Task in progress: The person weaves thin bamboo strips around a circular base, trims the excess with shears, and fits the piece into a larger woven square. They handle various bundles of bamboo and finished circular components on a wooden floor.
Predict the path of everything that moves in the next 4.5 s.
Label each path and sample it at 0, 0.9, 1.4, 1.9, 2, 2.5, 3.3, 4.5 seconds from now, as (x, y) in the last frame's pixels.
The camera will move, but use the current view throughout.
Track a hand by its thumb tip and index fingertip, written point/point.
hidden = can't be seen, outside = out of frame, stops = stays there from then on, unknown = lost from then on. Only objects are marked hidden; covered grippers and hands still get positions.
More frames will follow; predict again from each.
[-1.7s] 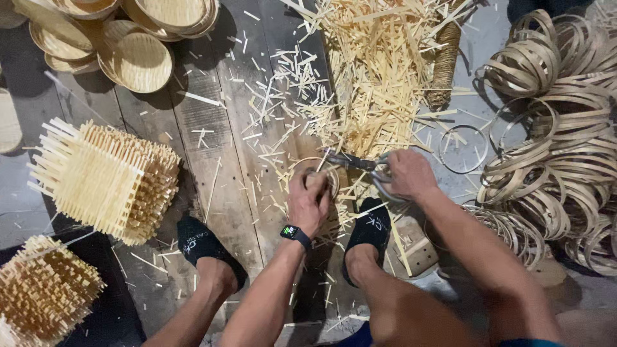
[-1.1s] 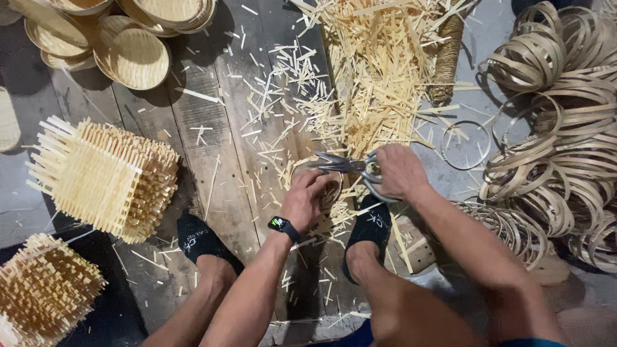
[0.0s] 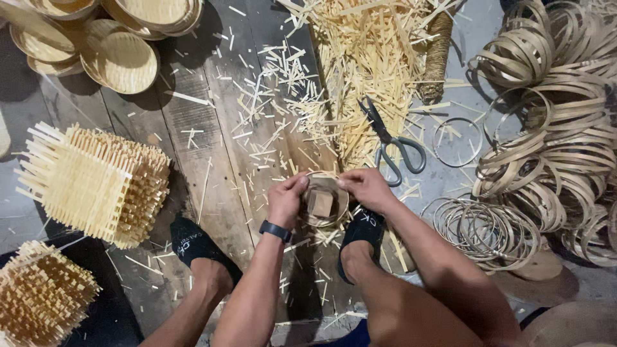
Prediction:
round wooden mold with handle: (322, 202) (326, 198) (344, 190) (313, 185) (309, 187) (307, 178) (306, 179) hidden
small round bamboo tray: (322, 198) (313, 187) (249, 161) outside stops
woven bamboo piece: (77, 183) (77, 183) (77, 183) (77, 183) (77, 183) (74, 168) (59, 172) (301, 181)
left hand: (303, 178)/(305, 172) (317, 188)/(313, 175) (223, 141)/(235, 144) (294, 179)/(297, 182) (297, 185)/(292, 177) (134, 193)/(92, 182) (94, 181)/(89, 182) (282, 189)/(276, 182)
right hand: (339, 186)/(340, 183) (322, 200)/(331, 193) (357, 186)/(354, 193) (331, 191)/(324, 178) (328, 183)/(323, 180) (328, 183)/(328, 193) (337, 179)/(335, 191) (326, 183)/(333, 176)

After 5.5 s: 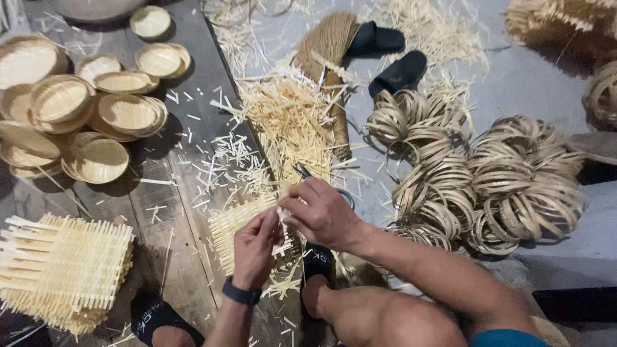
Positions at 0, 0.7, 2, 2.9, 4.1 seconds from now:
thin hoop: (281, 214) (272, 308) (262, 245) (258, 222) (271, 224)
left hand: (273, 215)/(282, 208) (219, 231)/(240, 272) (227, 213)/(228, 227) (235, 227)/(232, 223) (248, 229)/(242, 224)
right hand: (286, 222)/(285, 210) (250, 276)/(255, 268) (268, 199)/(281, 218) (277, 213)/(281, 207) (290, 215)/(294, 213)

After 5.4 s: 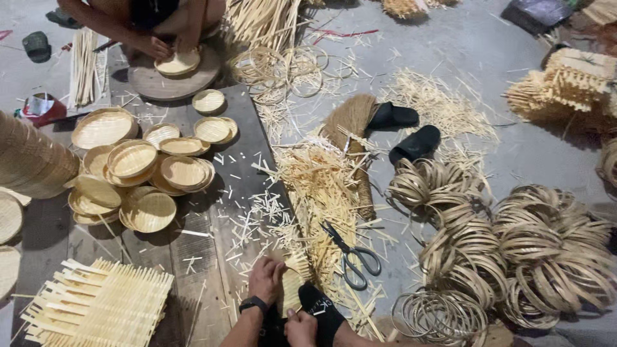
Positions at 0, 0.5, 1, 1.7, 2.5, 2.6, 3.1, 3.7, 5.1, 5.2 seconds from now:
metal shears: (347, 253) (347, 253) (347, 253) (347, 253) (339, 242) (337, 249) (371, 292) (341, 268) (320, 268) (321, 269)
woven bamboo piece: (294, 281) (289, 289) (286, 293) (277, 286) (273, 263) (270, 267) (268, 263) (270, 258) stops
thin hoop: (292, 287) (289, 287) (286, 289) (277, 285) hidden hidden hidden hidden hidden hidden
left hand: (280, 264)/(280, 265) (279, 263)/(277, 264) (277, 264)/(272, 266) (258, 272)/(254, 277) (272, 293)/(266, 275) (276, 288)/(261, 267) (273, 282)/(258, 262) (272, 275)/(265, 250) (279, 276)/(275, 252) (281, 274)/(276, 253)
right hand: (285, 305)/(285, 319) (295, 267)/(302, 274) (290, 269)/(300, 275) (267, 258)/(276, 253) (347, 258)/(354, 243) (344, 263)/(350, 247) (366, 270)/(368, 271) (329, 267)/(343, 265) (322, 259)/(327, 250) (322, 260)/(327, 249)

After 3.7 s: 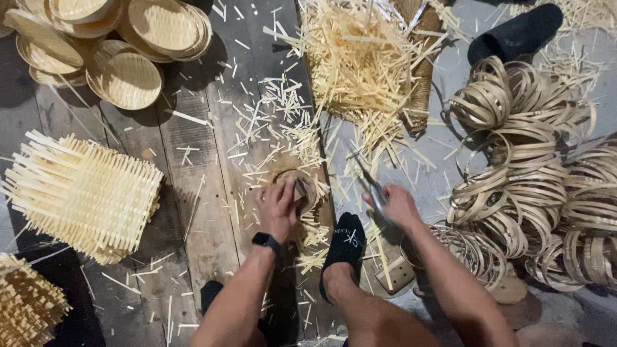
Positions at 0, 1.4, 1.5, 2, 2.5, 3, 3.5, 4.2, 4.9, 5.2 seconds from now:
metal shears: (374, 191) (350, 184) (351, 185) (339, 181) (333, 187) (340, 188) (344, 187) (348, 189) (352, 185) (341, 189)
round wooden mold with handle: (295, 190) (298, 193) (298, 194) (297, 191) (298, 194) (301, 198) stops
woven bamboo piece: (296, 184) (298, 183) (298, 184) (297, 183) (300, 188) (301, 191) (302, 192) (300, 196) stops
left hand: (295, 201)/(291, 175) (303, 207)/(303, 181) (306, 205)/(305, 181) (301, 207)/(313, 187) (291, 212)/(312, 200) (305, 211)/(292, 185) (300, 215)/(300, 184) (302, 210)/(292, 183) (297, 214)/(308, 188) (295, 216)/(310, 191)
right hand: (364, 202)/(381, 201) (358, 191)/(366, 180) (357, 192)/(367, 180) (350, 193)/(359, 179) (351, 195)/(360, 181) (353, 198)/(362, 186) (355, 199)/(369, 184) (363, 196)/(371, 186) (363, 195)/(371, 187) (360, 197)/(366, 190)

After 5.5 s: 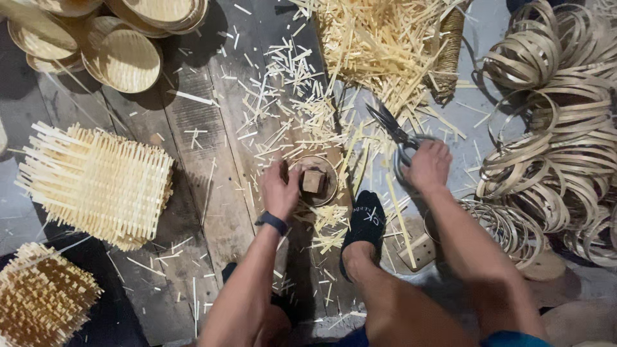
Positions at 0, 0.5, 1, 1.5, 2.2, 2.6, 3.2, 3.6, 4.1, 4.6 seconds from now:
round wooden mold with handle: (313, 181) (324, 196) (313, 195) (311, 186) (323, 190) (321, 189) (320, 188) (317, 181) (330, 207) (321, 194)
woven bamboo piece: (314, 178) (323, 188) (315, 197) (312, 188) (315, 182) (315, 181) (311, 176) (308, 171) (283, 139) outside
left hand: (303, 171)/(289, 161) (308, 178)/(308, 170) (296, 178)/(295, 175) (299, 196)/(304, 197) (312, 188)/(306, 172) (310, 177)/(306, 165) (308, 171)/(306, 163) (297, 167)/(303, 171) (240, 108)/(252, 120) (303, 181)/(302, 184)
right hand: (399, 161)/(421, 141) (342, 182)/(343, 179) (336, 188)/(337, 187) (336, 189)/(337, 190) (320, 199)/(332, 188) (317, 194)/(329, 190) (315, 196)/(327, 188) (317, 191)/(325, 187) (339, 200)/(338, 199) (339, 188)/(327, 182)

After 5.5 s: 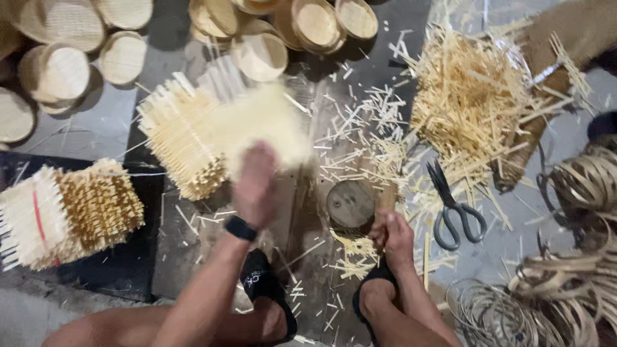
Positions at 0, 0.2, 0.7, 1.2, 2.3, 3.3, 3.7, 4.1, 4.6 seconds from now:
woven bamboo square with long ends: (262, 123) (356, 201) (353, 203) (349, 202) (345, 189) stops
bunch of thin hoops: (501, 316) (501, 316) (501, 316) (501, 316) (563, 342) (594, 236) (568, 228) (545, 221) (545, 221)
thin hoop: hidden hidden hidden hidden hidden hidden outside outside (436, 260)
left hand: (274, 176)/(272, 158) (340, 233)/(359, 217) (330, 204)/(324, 197) (327, 203)/(322, 192) (287, 190)/(284, 183) (282, 192)/(278, 185) (278, 192)/(278, 184) (272, 181)/(270, 179) (397, 223)/(410, 224)
right hand: (392, 215)/(379, 218) (387, 213)/(382, 211) (374, 214)/(379, 209) (372, 212)/(379, 211) outside/(549, 326) (565, 240)/(574, 236) outside/(534, 334) outside (490, 277)/(482, 264)

